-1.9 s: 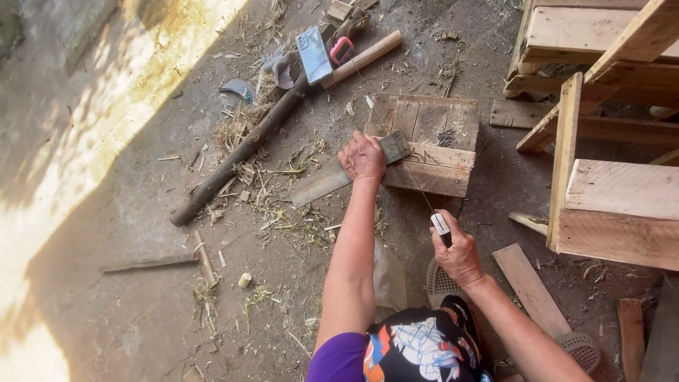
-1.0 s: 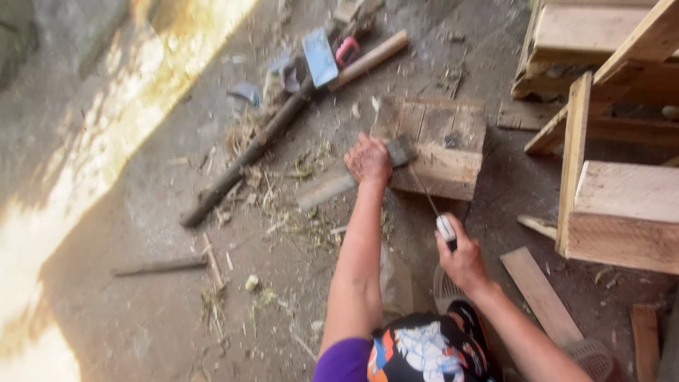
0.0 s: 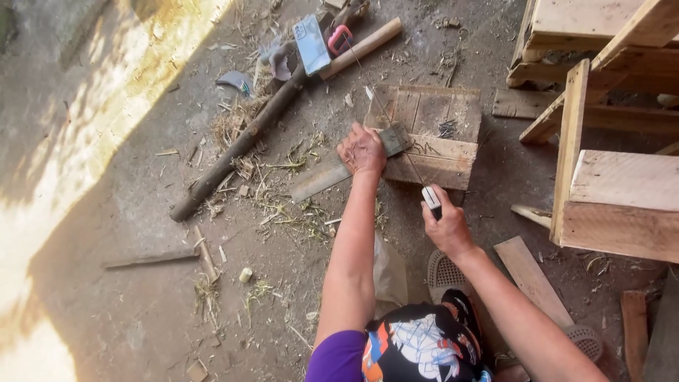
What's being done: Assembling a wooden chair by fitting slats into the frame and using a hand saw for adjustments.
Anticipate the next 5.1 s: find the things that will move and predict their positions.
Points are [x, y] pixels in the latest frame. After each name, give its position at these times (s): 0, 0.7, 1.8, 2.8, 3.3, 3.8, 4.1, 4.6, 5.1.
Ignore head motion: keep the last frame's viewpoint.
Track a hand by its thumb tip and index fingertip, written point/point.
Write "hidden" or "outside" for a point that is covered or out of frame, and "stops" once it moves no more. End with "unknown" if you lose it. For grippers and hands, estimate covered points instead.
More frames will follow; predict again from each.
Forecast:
hand saw with black and white handle: [390, 127] [388, 126] [386, 119] [391, 119] [403, 129] [399, 136] [407, 157] [390, 123] [386, 117]
right hand: [425, 204]/[431, 184] [424, 206]/[431, 186] [426, 207]/[430, 186] [429, 207]/[433, 186] [435, 206]/[442, 186] [435, 216]/[439, 195] [443, 238]/[445, 226] [428, 209]/[432, 189] [424, 195]/[428, 175]

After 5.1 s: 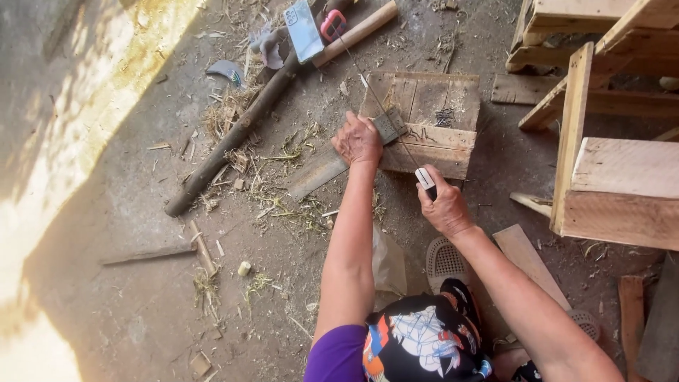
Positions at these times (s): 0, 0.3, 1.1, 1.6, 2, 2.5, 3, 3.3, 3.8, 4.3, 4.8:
hand saw with black and white handle: [382, 109] [416, 162] [386, 115] [392, 119] [458, 132] [481, 120] [443, 110] [424, 118] [468, 149] [453, 152] [455, 158]
weathered grey wooden slat: [344, 156] [344, 158] [345, 160] [345, 162] [346, 160] [345, 163] [336, 193] [331, 206] [386, 170] [385, 165] [384, 165]
small wooden stool: [423, 123] [423, 123] [423, 123] [423, 123] [423, 123] [423, 123] [399, 142] [384, 152] stops
left hand: [360, 119]/[357, 121] [361, 118]/[357, 121] [362, 122]/[356, 122] [360, 119]/[355, 119] [376, 118]/[354, 107] [374, 114]/[353, 121] [349, 147]/[340, 163] [337, 163]/[321, 174] [427, 124]/[399, 122] [420, 135]/[408, 135] [421, 127]/[412, 130]
right hand: [421, 188]/[425, 168] [454, 238]/[456, 218] [419, 190]/[425, 168] [423, 193]/[428, 174] [474, 225]/[485, 207] [477, 202]/[488, 190] [450, 188]/[461, 174] [442, 193]/[451, 174] [479, 230]/[491, 209] [477, 242]/[489, 221] [481, 243]/[492, 223]

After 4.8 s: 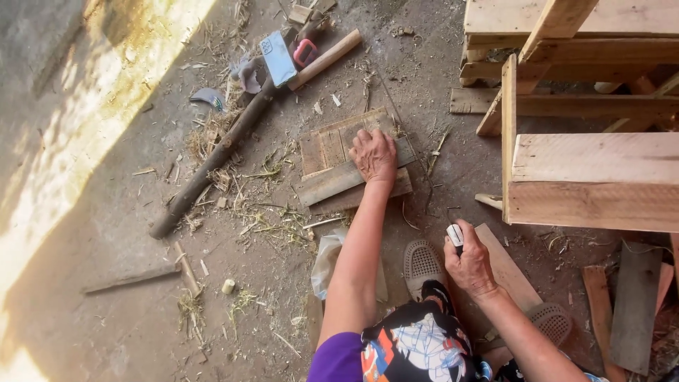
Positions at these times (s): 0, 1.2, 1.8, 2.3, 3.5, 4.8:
hand saw with black and white handle: [419, 161] [410, 135] [418, 152] [411, 137] [433, 149] [400, 144]
weathered grey wooden slat: [356, 172] [355, 169] [358, 168] [357, 169] [341, 177] [349, 174]
small wooden stool: [353, 159] [353, 159] [353, 159] [353, 159] [355, 160] [368, 170]
left hand: [387, 135]/[379, 138] [384, 135]/[379, 139] [387, 135]/[381, 138] [386, 136]/[381, 140] [379, 151]/[346, 141] [323, 151]/[316, 156]
right hand: [449, 239]/[457, 219] [431, 208]/[439, 192] [443, 235]/[452, 220] [435, 213]/[444, 198] [452, 229]/[463, 215] [394, 225]/[402, 212]

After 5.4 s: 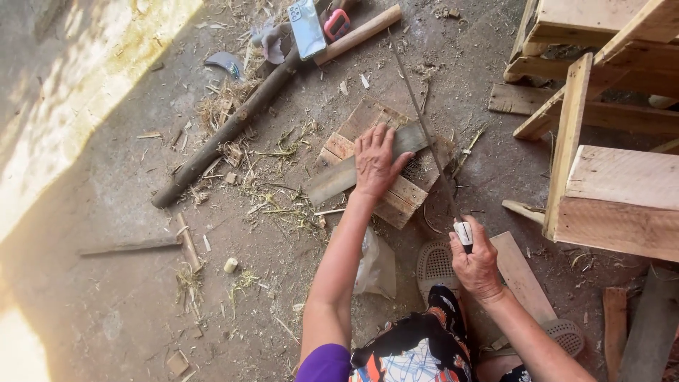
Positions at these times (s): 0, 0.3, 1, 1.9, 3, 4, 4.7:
hand saw with black and white handle: [433, 152] [446, 154] [445, 157] [439, 143] [428, 119] [439, 162] [432, 127]
left hand: [411, 154]/[391, 128] [406, 133]/[401, 128] [407, 121]/[397, 122] stops
right hand: [452, 235]/[463, 216] [460, 232]/[470, 212] [466, 235]/[477, 215] [460, 221]/[465, 203] [448, 193]/[451, 181] [462, 246]/[468, 228] [454, 203]/[458, 193]

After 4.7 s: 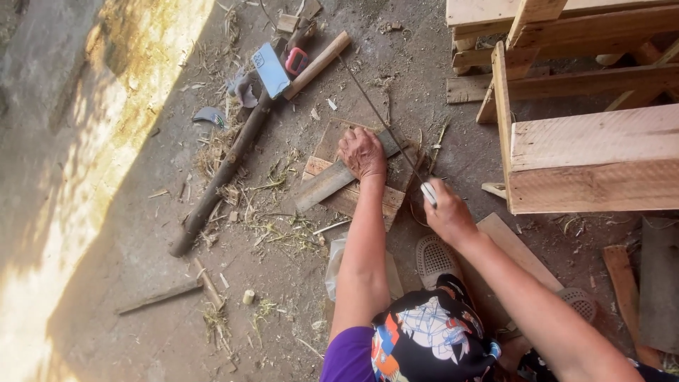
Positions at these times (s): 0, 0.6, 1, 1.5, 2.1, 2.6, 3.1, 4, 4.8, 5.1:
hand saw with black and white handle: [390, 133] [391, 138] [434, 199] [390, 133] [394, 132] [398, 130] [427, 183] [393, 126] [404, 145] [413, 163]
right hand: [427, 197]/[430, 186] [424, 197]/[426, 185] [460, 259]/[464, 245] [418, 197]/[422, 178] [419, 197]/[424, 177] [422, 189]/[425, 181] [451, 246]/[457, 229] [419, 187]/[426, 173] [427, 212]/[432, 194] [440, 230]/[446, 215]

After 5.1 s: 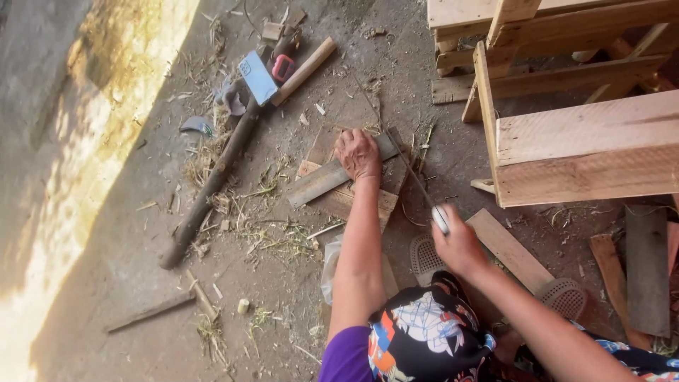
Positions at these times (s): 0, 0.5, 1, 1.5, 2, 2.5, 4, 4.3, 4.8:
hand saw with black and white handle: [405, 160] [426, 197] [416, 182] [388, 129] [387, 127] [407, 163] [387, 127] [426, 190] [417, 186]
right hand: [435, 226]/[440, 210] [452, 258]/[458, 240] [443, 244]/[449, 226] [413, 189]/[419, 174] [415, 187]/[420, 172] [435, 224]/[441, 210] [411, 186]/[416, 172] [451, 251]/[458, 236] [441, 247]/[448, 230]

